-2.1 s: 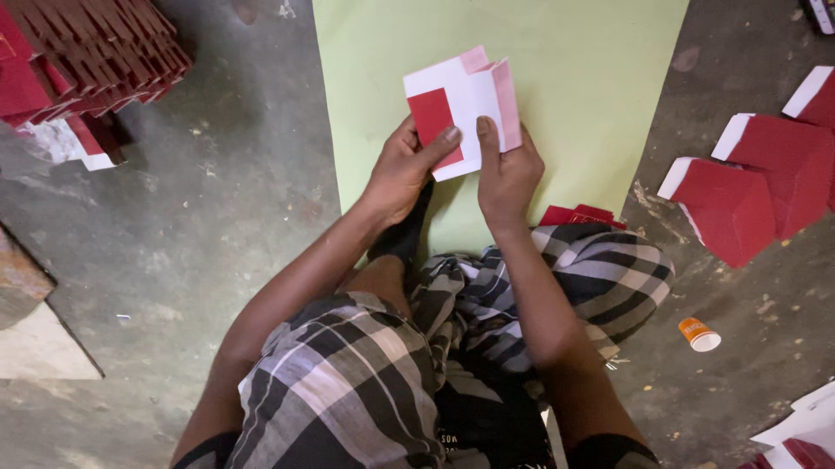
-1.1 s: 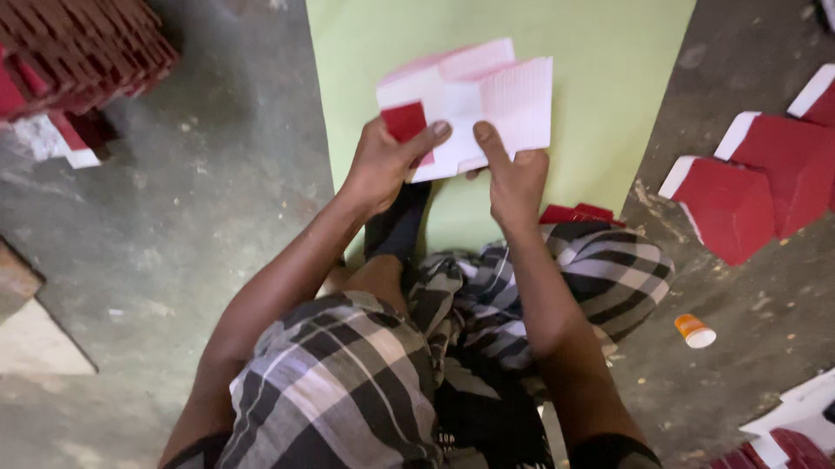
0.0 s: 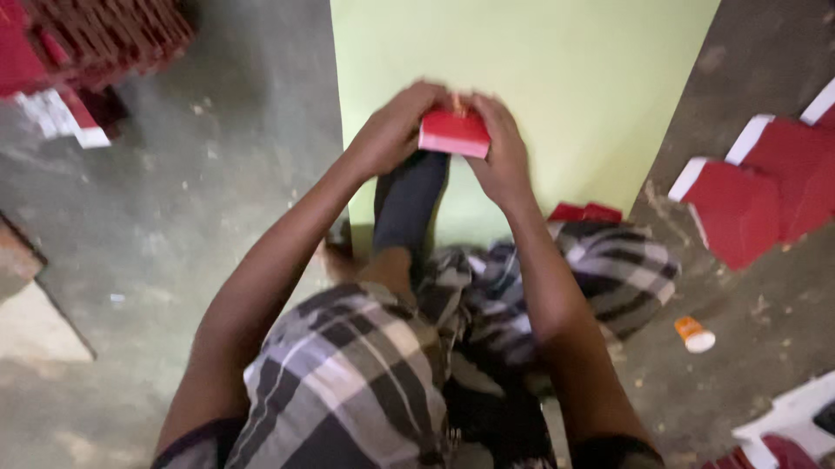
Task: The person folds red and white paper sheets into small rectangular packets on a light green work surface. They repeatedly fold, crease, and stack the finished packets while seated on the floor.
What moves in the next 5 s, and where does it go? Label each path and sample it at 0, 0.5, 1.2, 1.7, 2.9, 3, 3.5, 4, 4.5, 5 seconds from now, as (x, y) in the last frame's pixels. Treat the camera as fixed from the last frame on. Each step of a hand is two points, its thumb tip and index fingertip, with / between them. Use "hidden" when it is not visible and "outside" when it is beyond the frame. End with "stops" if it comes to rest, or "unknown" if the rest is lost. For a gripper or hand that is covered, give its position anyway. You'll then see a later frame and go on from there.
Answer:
stack of red and white paper sheets: (454, 128) (455, 131) (480, 94) (465, 114) (468, 116) (460, 122) (429, 123) (425, 125) (444, 127) (448, 124)
left hand: (439, 129)/(452, 94) (439, 138)/(443, 109) (460, 98)/(456, 95) (464, 168)/(496, 100) (467, 159)/(465, 57) (446, 122)/(449, 57) (440, 133)/(418, 117) (433, 129)/(422, 121) (432, 134)/(412, 92) (441, 133)/(445, 98)
right hand: (458, 139)/(475, 93) (459, 137)/(472, 108) (485, 127)/(486, 114) (481, 155)/(495, 165) (529, 83)/(524, 65) (520, 126)/(503, 118) (489, 145)/(449, 156) (500, 116)/(469, 130) (474, 139)/(489, 114) (479, 130)/(501, 104)

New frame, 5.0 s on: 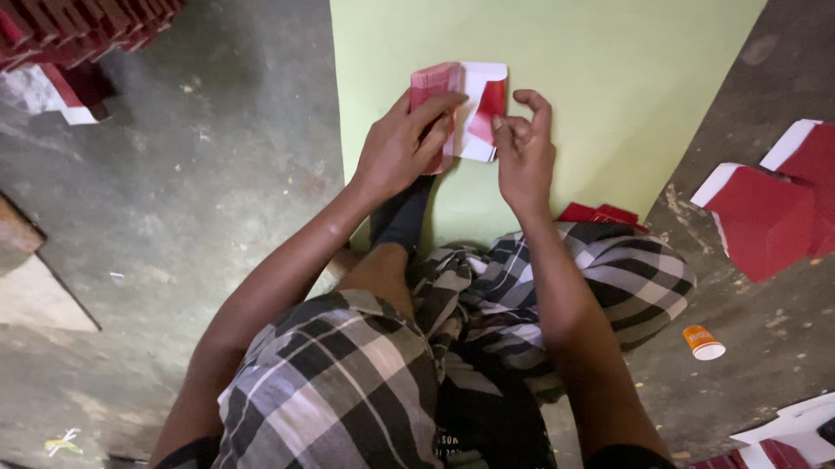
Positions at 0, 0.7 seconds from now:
left hand: (450, 122)/(456, 83) (464, 151)/(468, 128)
right hand: (492, 118)/(519, 90) (491, 125)/(501, 97)

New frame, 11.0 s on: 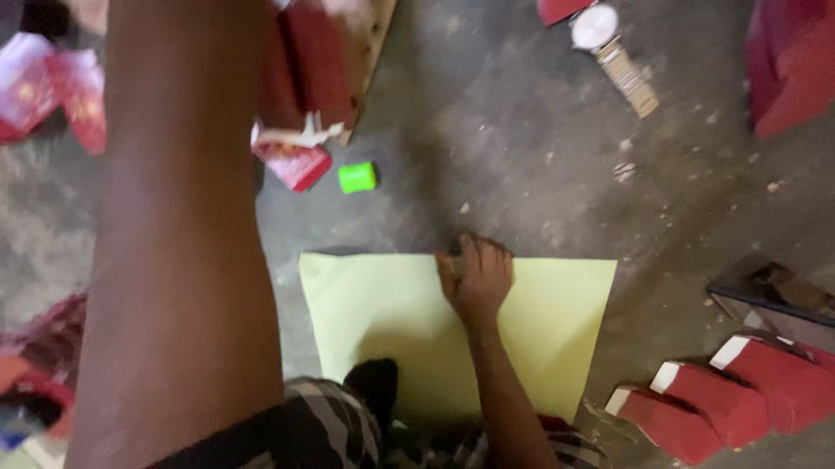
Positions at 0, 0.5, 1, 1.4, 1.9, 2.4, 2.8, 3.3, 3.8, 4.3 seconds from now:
stack of red and white paper sheets: hidden hidden (469, 154) (423, 401) (431, 444) (424, 342) (414, 355) (422, 369) (420, 370) (375, 383)
right hand: (440, 251)/(467, 235) (423, 253)/(457, 236) (469, 231)/(470, 221) (458, 405)/(461, 372) (425, 448)/(427, 405) (448, 365)/(444, 349) (429, 376)/(426, 376) (424, 387)/(422, 405) (411, 389)/(410, 393) (428, 386)/(440, 359)

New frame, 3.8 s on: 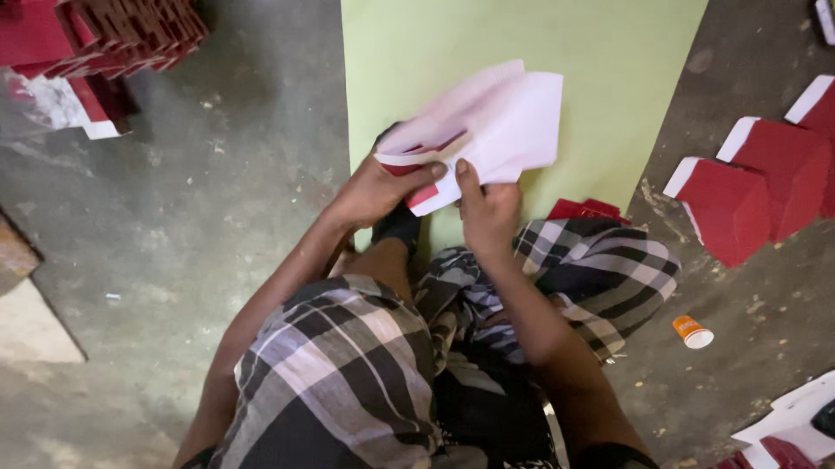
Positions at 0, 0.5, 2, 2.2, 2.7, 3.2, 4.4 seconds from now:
stack of red and white paper sheets: (476, 133) (413, 174) (418, 128) (413, 150) (428, 159) (425, 158) (394, 115)
pile of folded red and white paper packets: hidden hidden (445, 191) (454, 161) (466, 176) (464, 174) (452, 160)
left hand: (438, 173)/(441, 149) (372, 193)/(392, 165) (406, 159)/(404, 154) (402, 158)/(400, 143) (414, 168)/(412, 152) (411, 163)/(405, 153) (383, 141)/(382, 127)
right hand: (462, 164)/(456, 179) (469, 187)/(479, 165) (474, 168)/(471, 155) (476, 166)/(479, 147) (483, 163)/(482, 149) (482, 153)/(479, 152) (467, 160)/(468, 151)

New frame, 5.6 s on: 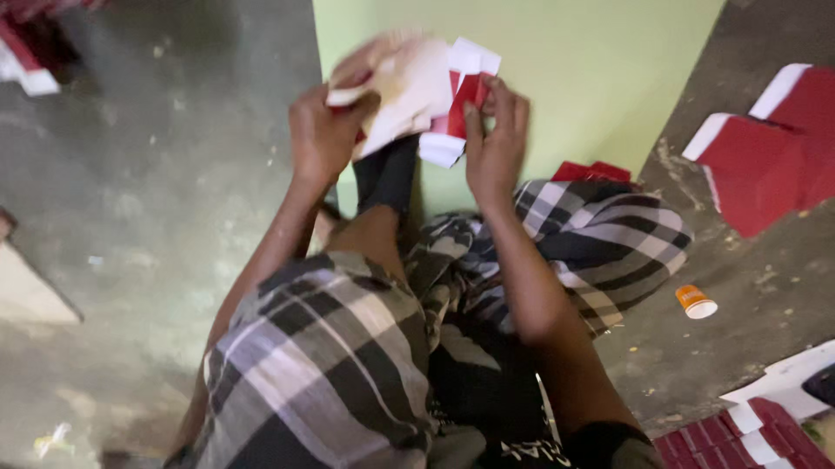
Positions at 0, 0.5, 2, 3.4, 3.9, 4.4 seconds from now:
stack of red and white paper sheets: (395, 89) (393, 93) (384, 72) (407, 81) (401, 99) (384, 93)
pile of folded red and white paper packets: (459, 107) (456, 106) (456, 107) (444, 153) (451, 124) (451, 115)
left hand: (381, 104)/(371, 80) (386, 103)/(379, 84) (371, 93)/(363, 78) (395, 112)/(393, 103) (378, 103)/(368, 90) (371, 101)/(359, 78)
right hand: (470, 106)/(478, 89) (473, 106)/(481, 93) (475, 119)/(479, 86) (477, 105)/(475, 95) (458, 121)/(468, 99) (464, 115)/(474, 97)

